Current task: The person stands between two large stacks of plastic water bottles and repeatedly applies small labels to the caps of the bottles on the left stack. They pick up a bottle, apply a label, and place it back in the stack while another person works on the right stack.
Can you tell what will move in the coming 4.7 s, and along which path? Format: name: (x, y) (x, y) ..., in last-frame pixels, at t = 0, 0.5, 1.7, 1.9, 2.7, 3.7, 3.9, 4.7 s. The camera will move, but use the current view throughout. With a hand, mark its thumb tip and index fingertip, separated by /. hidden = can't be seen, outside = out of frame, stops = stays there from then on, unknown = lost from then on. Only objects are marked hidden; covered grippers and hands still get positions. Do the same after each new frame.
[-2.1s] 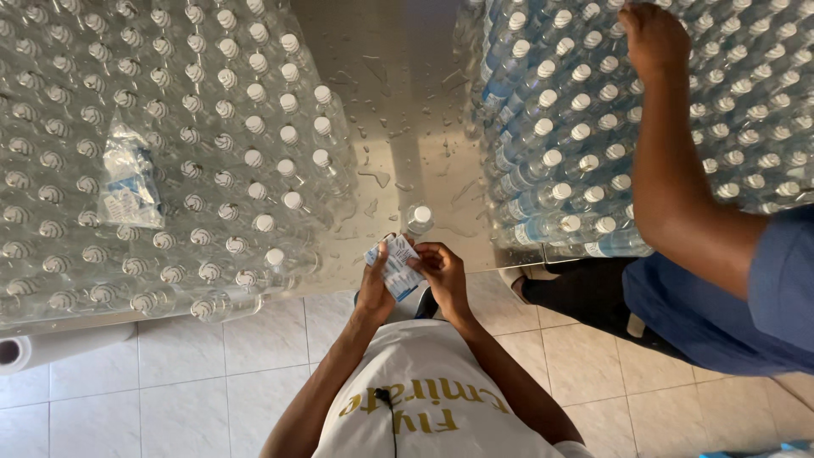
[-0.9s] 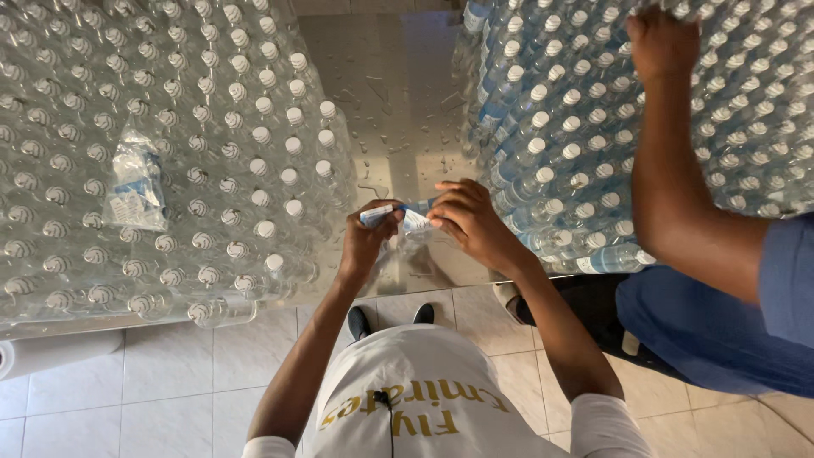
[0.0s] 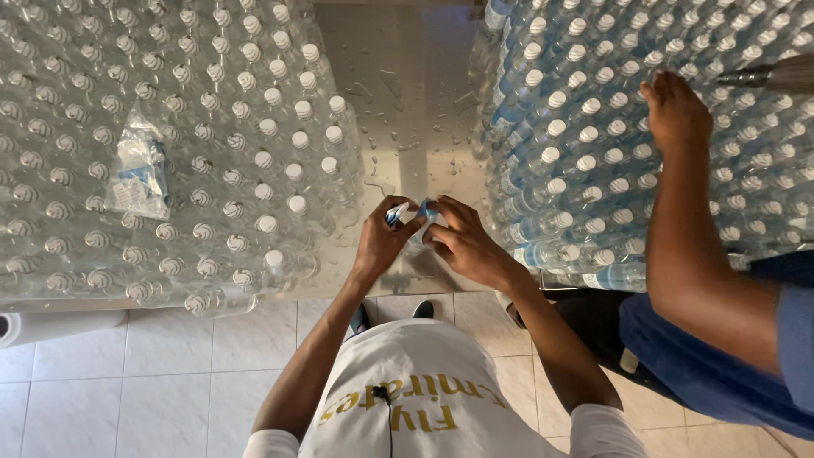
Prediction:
stack of blue and white labels: (396, 214) (408, 213) (393, 228) (390, 232) (394, 237) (368, 264) (360, 277) (370, 260)
clear water bottle with white cap: (416, 234) (422, 231) (421, 238) (422, 237) (423, 238) (460, 201) (462, 146) outside
blue and white sleeve label: (424, 216) (421, 224) (418, 242) (419, 241) (418, 244) (456, 206) (458, 154) (477, 8)
left hand: (423, 220)/(414, 207) (415, 220)/(414, 199) (409, 223)/(407, 219) (403, 226)/(403, 222) (404, 233)/(405, 231) (380, 261)/(387, 259) (374, 271)/(383, 270) (381, 252)/(389, 254)
right hand: (430, 247)/(434, 244) (431, 252)/(433, 250) (417, 254)/(423, 203) (422, 253)/(422, 210) (418, 260)/(422, 228) (443, 209)/(477, 194) (445, 155)/(477, 142) (467, 5)/outside

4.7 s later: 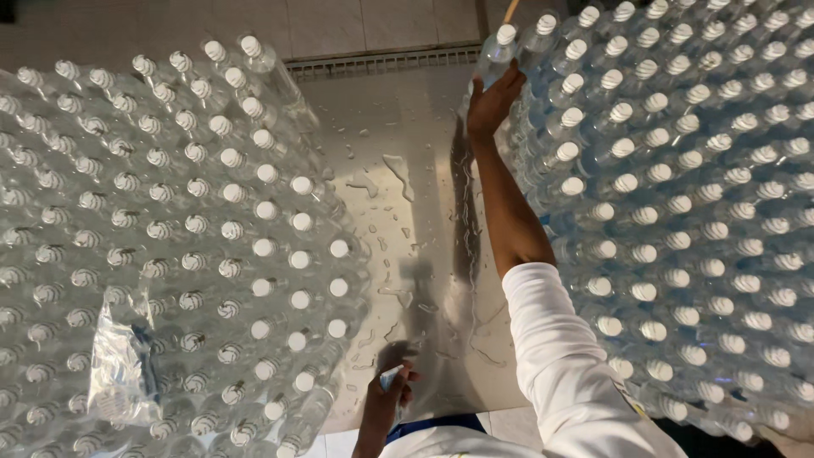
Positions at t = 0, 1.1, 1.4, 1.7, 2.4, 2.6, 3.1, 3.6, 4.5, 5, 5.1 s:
stack of blue and white labels: (390, 378) outside (368, 457) (385, 447) (394, 435) (400, 438) (421, 454) (408, 443) (392, 359) (396, 353) (395, 349)
clear water bottle with white cap: (352, 257) (403, 272) (425, 359) stops
blue and white sleeve label: hidden hidden hidden hidden (406, 430) (412, 440) outside outside (426, 376) stops
left hand: (402, 369)/(412, 365) (360, 435)/(372, 428) (369, 436)/(389, 411) (385, 424)/(400, 397) (381, 401)/(403, 394) (386, 404)/(405, 395) outside/(450, 444) (438, 453)/(435, 443) (410, 361)/(413, 350) (409, 352)/(413, 341) (408, 348)/(411, 337)
right hand: (478, 70)/(515, 56) (394, 293)/(410, 251) (413, 376)/(431, 335) (425, 427)/(437, 402) (413, 438)/(418, 428) (415, 443)/(416, 436) outside outside (437, 398)/(444, 389) (429, 414)/(433, 354) (425, 404)/(428, 345)

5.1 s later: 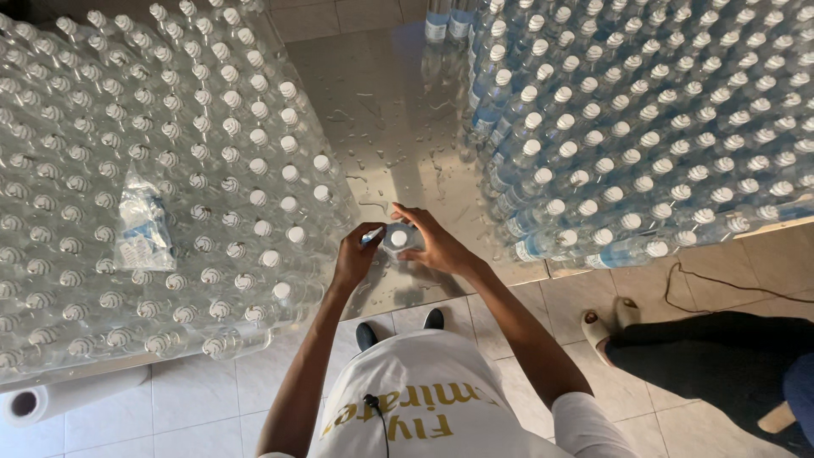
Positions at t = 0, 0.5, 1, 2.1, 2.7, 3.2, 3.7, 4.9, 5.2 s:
stack of blue and white labels: (373, 235) (363, 254) (375, 266) (374, 261) (371, 271) (360, 268) (347, 310) (375, 292) (376, 280)
clear water bottle with white cap: (397, 244) (400, 246) (401, 249) (412, 220) (456, 39) (453, 29) stops
clear water bottle with white cap: (331, 207) (331, 207) (331, 207) (331, 207) (331, 207) (331, 207) (330, 212) (385, 245) (385, 245)
blue and white sleeve label: (394, 247) (398, 252) (397, 255) (408, 227) (454, 52) (448, 44) stops
left hand: (383, 233)/(386, 225) (373, 251)/(378, 244) (385, 264)/(386, 256) (381, 258)/(383, 249) (382, 262)/(383, 254) (370, 260)/(376, 253) (341, 279)/(356, 270) (381, 268)/(388, 259) (397, 276)/(397, 263)
right hand: (398, 261)/(396, 204) (397, 269)/(399, 216) (394, 272)/(397, 225) (402, 232)/(428, 204) (442, 53)/(474, 34) (357, 212)/(346, 177) (323, 225)/(340, 195) (406, 275)/(401, 270) (402, 268)/(397, 267)

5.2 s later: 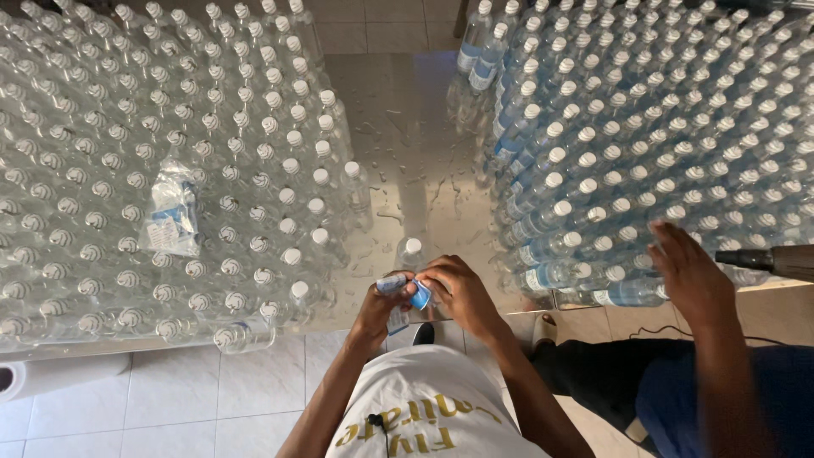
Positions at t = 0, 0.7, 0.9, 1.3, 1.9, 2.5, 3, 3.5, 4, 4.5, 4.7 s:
stack of blue and white labels: (392, 290) (376, 230) (379, 241) (388, 241) (364, 277) (363, 307) (372, 305) (375, 287) (375, 291) (370, 300) (369, 311)
clear water bottle with white cap: (411, 257) (411, 257) (411, 257) (412, 252) (413, 254) (409, 256) (427, 221) (490, 92) (488, 82) stops
clear water bottle with white cap: (359, 190) (359, 190) (359, 190) (359, 190) (359, 190) (359, 190) (359, 190) (359, 190) (357, 199) (398, 251) (403, 260)
blue and white sleeve label: (420, 295) (411, 232) (410, 244) (411, 252) (410, 259) (406, 261) (423, 229) (485, 104) (481, 95) stops
left hand: (414, 288)/(414, 275) (398, 226)/(397, 220) (399, 237)/(401, 231) (403, 237)/(407, 228) (375, 274)/(379, 267) (372, 306)/(380, 299) (385, 302)/(389, 297) (390, 283)/(393, 277) (378, 270)/(384, 263) (370, 280)/(378, 269) (370, 287)/(379, 275)
right hand: (424, 280)/(419, 278) (433, 232)/(433, 234) (427, 247)/(429, 248) (414, 263)/(415, 217) (408, 273)/(415, 226) (396, 270)/(409, 240) (413, 231)/(435, 213) (475, 99)/(506, 92) (350, 218)/(356, 188) (389, 264)/(396, 255) (396, 280)/(418, 260)

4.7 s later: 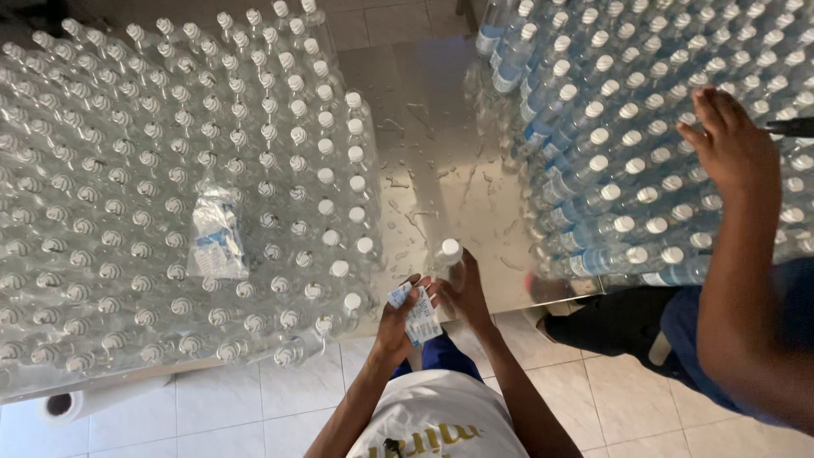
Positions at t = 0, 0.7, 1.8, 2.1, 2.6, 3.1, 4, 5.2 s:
stack of blue and white labels: (416, 313) (419, 320) (417, 272) (416, 276) (413, 281) (401, 246) (407, 243) (415, 235)
blue and white sleeve label: hidden (442, 308) (427, 261) (426, 269) (439, 271) (441, 246) (443, 239) (440, 247)
left hand: (415, 289)/(420, 275) (426, 295)/(435, 284) (407, 244)/(421, 232) (358, 254)/(412, 233) (426, 257)/(431, 248) (427, 241)/(423, 232) (425, 231)/(425, 226) (434, 236)/(438, 228)
right hand: (439, 278)/(458, 255) (451, 304)/(451, 288) (449, 260)/(444, 257) (439, 263)/(430, 253) (459, 265)/(457, 265) (465, 249)/(464, 251) (464, 241)/(464, 242) (459, 256)/(455, 250)

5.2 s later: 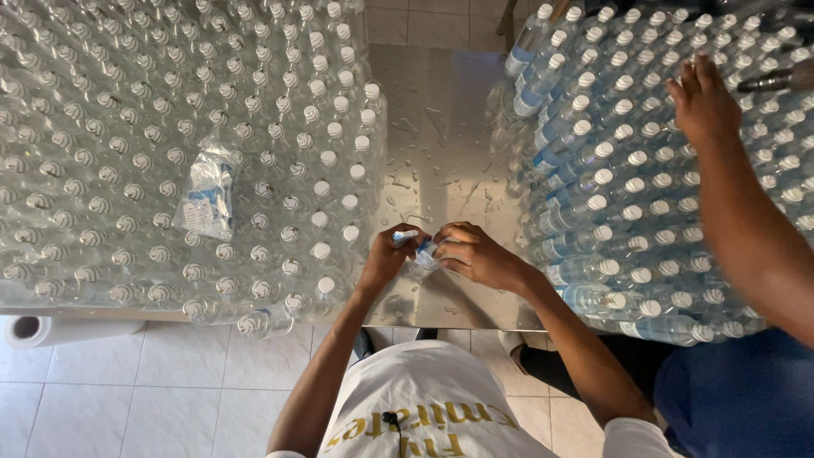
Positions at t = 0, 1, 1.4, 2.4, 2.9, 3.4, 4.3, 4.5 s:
stack of blue and white labels: (404, 237) (388, 265) (389, 280) (400, 279) (358, 328) (356, 338) (349, 361) (352, 362)
clear water bottle with white cap: (424, 261) (427, 261) (426, 263) (454, 231) (530, 115) (540, 110) hidden hidden
blue and white sleeve label: (426, 253) (423, 266) (421, 268) (450, 239) (521, 126) (528, 122) hidden hidden
left hand: (422, 242)/(428, 234) (396, 264)/(403, 259) (398, 280)/(403, 275) (407, 275)/(410, 263) (373, 319)/(373, 310) (367, 326)/(370, 316) (361, 348)/(368, 340) (365, 349)/(367, 341)
right hand: (442, 266)/(439, 259) (421, 279)/(428, 229) (419, 280)/(427, 238) (440, 242)/(463, 217) (507, 131)/(546, 125) (508, 139)/(522, 110) (492, 83)/(521, 62) (495, 83)/(524, 60)

